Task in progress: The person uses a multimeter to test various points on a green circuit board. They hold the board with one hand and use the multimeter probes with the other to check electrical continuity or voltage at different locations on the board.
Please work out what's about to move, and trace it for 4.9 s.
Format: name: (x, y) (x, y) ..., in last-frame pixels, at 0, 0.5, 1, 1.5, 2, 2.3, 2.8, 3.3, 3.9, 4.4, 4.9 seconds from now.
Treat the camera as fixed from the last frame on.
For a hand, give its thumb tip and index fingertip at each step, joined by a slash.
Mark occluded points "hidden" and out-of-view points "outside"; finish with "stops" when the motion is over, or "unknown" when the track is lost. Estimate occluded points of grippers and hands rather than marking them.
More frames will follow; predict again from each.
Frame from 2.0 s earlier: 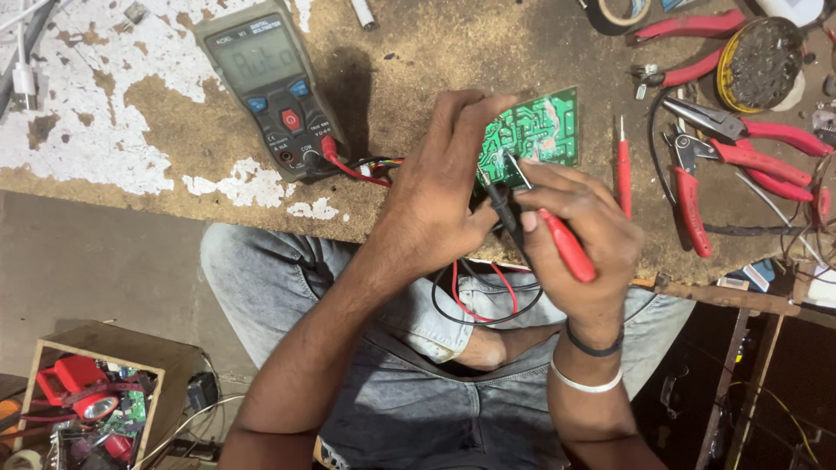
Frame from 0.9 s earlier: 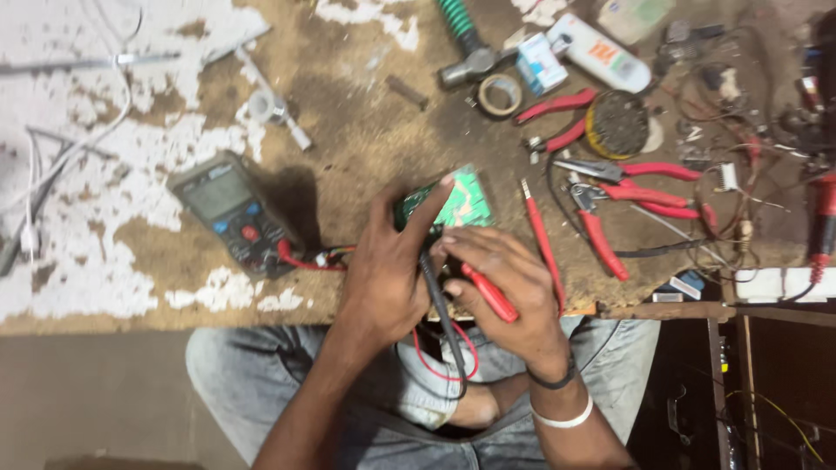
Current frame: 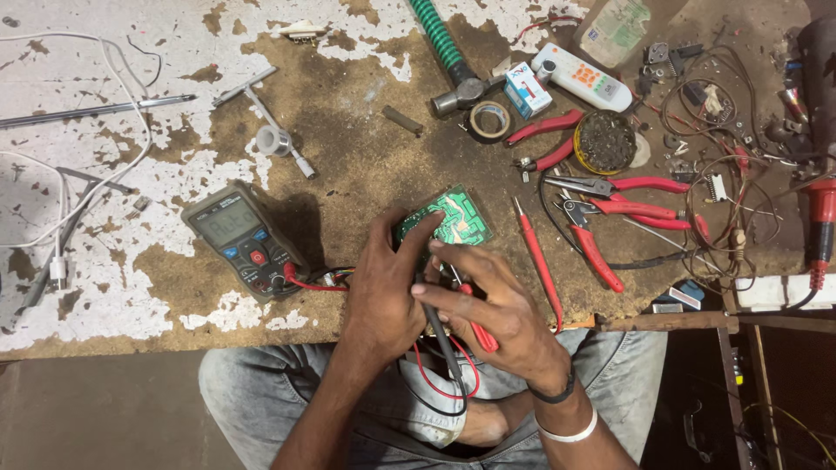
red-handled screwdriver: (470, 305) (472, 303) (472, 298) (471, 304) (486, 279) (475, 279) (471, 283) (464, 289) (461, 290) (457, 293) (453, 291)
black multimeter probe: (436, 326) (427, 319) (421, 314) (411, 317) (403, 303) (412, 314) (417, 308) stops
left hand: (435, 261)/(434, 213) (445, 270)/(441, 211) (438, 257)/(435, 212) (436, 262)/(425, 205) (418, 249)/(402, 199) (414, 257)/(407, 203) (415, 255)/(404, 204) (411, 259)/(405, 210) (407, 260)/(402, 211) stops
right hand: (441, 318)/(419, 291) (444, 315)/(423, 294) (446, 306)/(434, 294) (434, 325)/(430, 280) (469, 271)/(472, 251) (458, 276)/(458, 260) (454, 279)/(450, 263) (447, 288)/(440, 266) (444, 287)/(435, 273) (441, 291)/(433, 280) (439, 289)/(432, 279)

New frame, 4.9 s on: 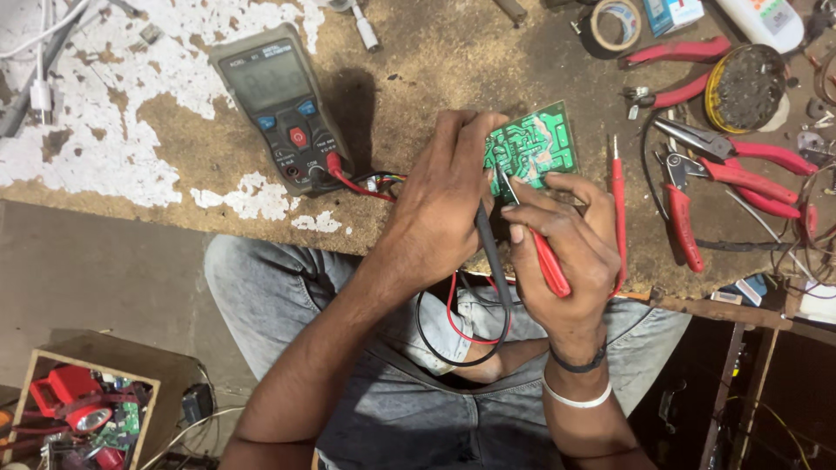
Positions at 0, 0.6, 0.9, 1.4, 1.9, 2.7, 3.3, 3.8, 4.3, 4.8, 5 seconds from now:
left hand: (480, 184)/(495, 116) (487, 186)/(493, 117) (481, 185)/(496, 117) (499, 201)/(493, 120) (500, 200)/(488, 114) (488, 186)/(497, 113) (489, 186)/(494, 114) (490, 186)/(495, 111) (494, 191)/(489, 114) (490, 187)/(497, 110) (488, 187)/(497, 112)

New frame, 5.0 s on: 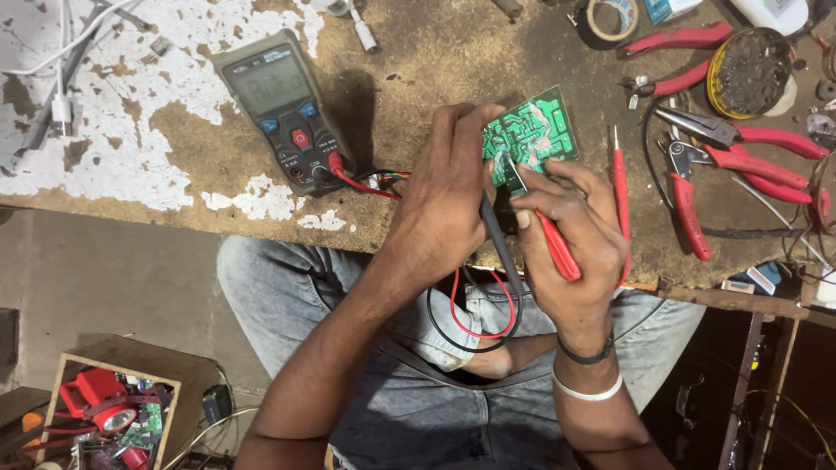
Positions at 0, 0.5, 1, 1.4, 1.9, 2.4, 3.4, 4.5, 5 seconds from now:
green circuit board: (525, 138) (523, 139) (525, 138) (525, 142) (525, 141) (526, 140) (524, 140) (518, 157) (520, 158)
red-handled screwdriver: (542, 219) (540, 223) (538, 225) (538, 228) (539, 227) (540, 227) (548, 224) (522, 268) (533, 269)
black multimeter probe: (495, 231) (494, 233) (494, 232) (493, 234) (492, 234) (492, 234) (490, 234) (477, 241) (477, 241)
left hand: (485, 181)/(491, 105) (484, 176)/(493, 105) (486, 175)/(491, 107) (487, 174)/(493, 106) (485, 179)/(492, 107) (484, 175)/(492, 104) (483, 174)/(492, 105) (487, 181)/(501, 119) (486, 183)/(503, 117)
right hand: (521, 210)/(522, 197) (522, 218)/(519, 201) (518, 221)/(515, 207) (517, 220)/(514, 208) (513, 223)/(512, 209) (515, 222)/(513, 208) (525, 217)/(527, 204) (502, 225)/(494, 171) (504, 234)/(490, 190)

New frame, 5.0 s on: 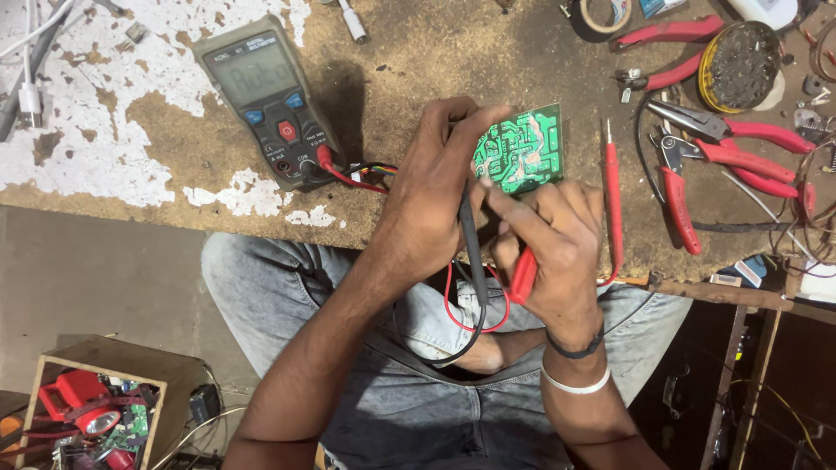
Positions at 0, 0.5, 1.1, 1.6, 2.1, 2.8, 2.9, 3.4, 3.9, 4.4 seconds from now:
red-handled screwdriver: (526, 265) (595, 245) (579, 245) (551, 247) (541, 233) (541, 229) (543, 227) (542, 232) (534, 234) (519, 256)
black multimeter probe: (470, 236) (467, 238) (469, 236) (469, 240) (454, 233) (451, 237) (453, 236) (456, 236) (459, 235) (465, 234)
left hand: (479, 177)/(497, 110) (468, 187)/(495, 106) (469, 183)/(484, 98) (465, 192)/(490, 105) (472, 166)/(486, 104) (475, 164)/(484, 110) (474, 163)/(484, 114) (473, 164)/(489, 118) (470, 168)/(486, 119) (468, 173)/(487, 109)
right hand: (498, 229)/(483, 185) (648, 244)/(556, 178) (582, 233)/(550, 210) (528, 219)/(536, 211) (510, 224)/(523, 197) (508, 224)/(513, 203) (510, 225)/(516, 204) (506, 228)/(509, 211) (500, 229)/(508, 211) (495, 240)/(494, 228)

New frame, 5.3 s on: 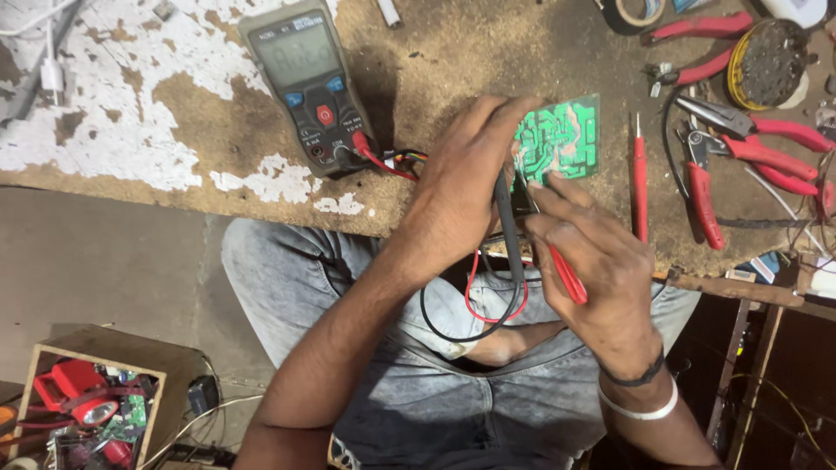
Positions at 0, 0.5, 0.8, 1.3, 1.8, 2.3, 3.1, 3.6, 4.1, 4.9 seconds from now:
red-handled screwdriver: (551, 242) (548, 240) (547, 239) (547, 233) (550, 236) (553, 231) (559, 231) (573, 225) (572, 226) (559, 245)
left hand: (509, 163)/(533, 92) (506, 165)/(529, 92) (512, 161)/(537, 91) (511, 159)/(536, 93) (515, 157)/(544, 91) (520, 165)/(545, 94) (522, 171)/(544, 96) (520, 164)/(549, 100) (522, 158)/(548, 98) (530, 156)/(551, 99)
right hand: (532, 231)/(532, 216) (534, 234)/(532, 219) (534, 233)/(529, 216) (533, 232)/(531, 214) (531, 232)/(534, 214) (536, 229)/(535, 213) (540, 226)/(539, 211) (540, 221)/(545, 206) (541, 217)/(548, 204) (541, 237)/(543, 225)

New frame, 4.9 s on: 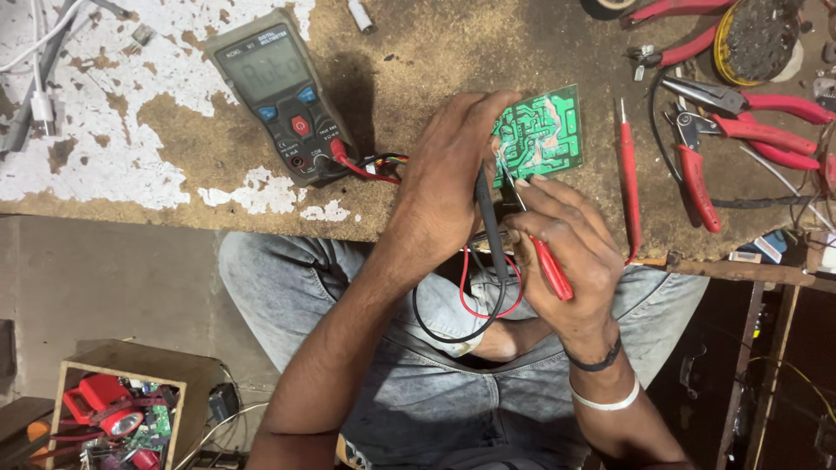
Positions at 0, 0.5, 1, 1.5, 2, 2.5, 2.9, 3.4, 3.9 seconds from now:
left hand: (498, 150)/(512, 92) (495, 158)/(511, 94) (486, 159)/(507, 94) (484, 163)/(505, 96) (487, 166)/(510, 91) (484, 156)/(507, 94) stops
right hand: (518, 230)/(517, 218) (516, 234)/(518, 215) (519, 233)/(514, 215) (526, 247)/(513, 214) (526, 234)/(516, 209) (516, 225)/(509, 203) (513, 219)/(509, 202) (508, 221)/(511, 200) (514, 210)/(514, 194)

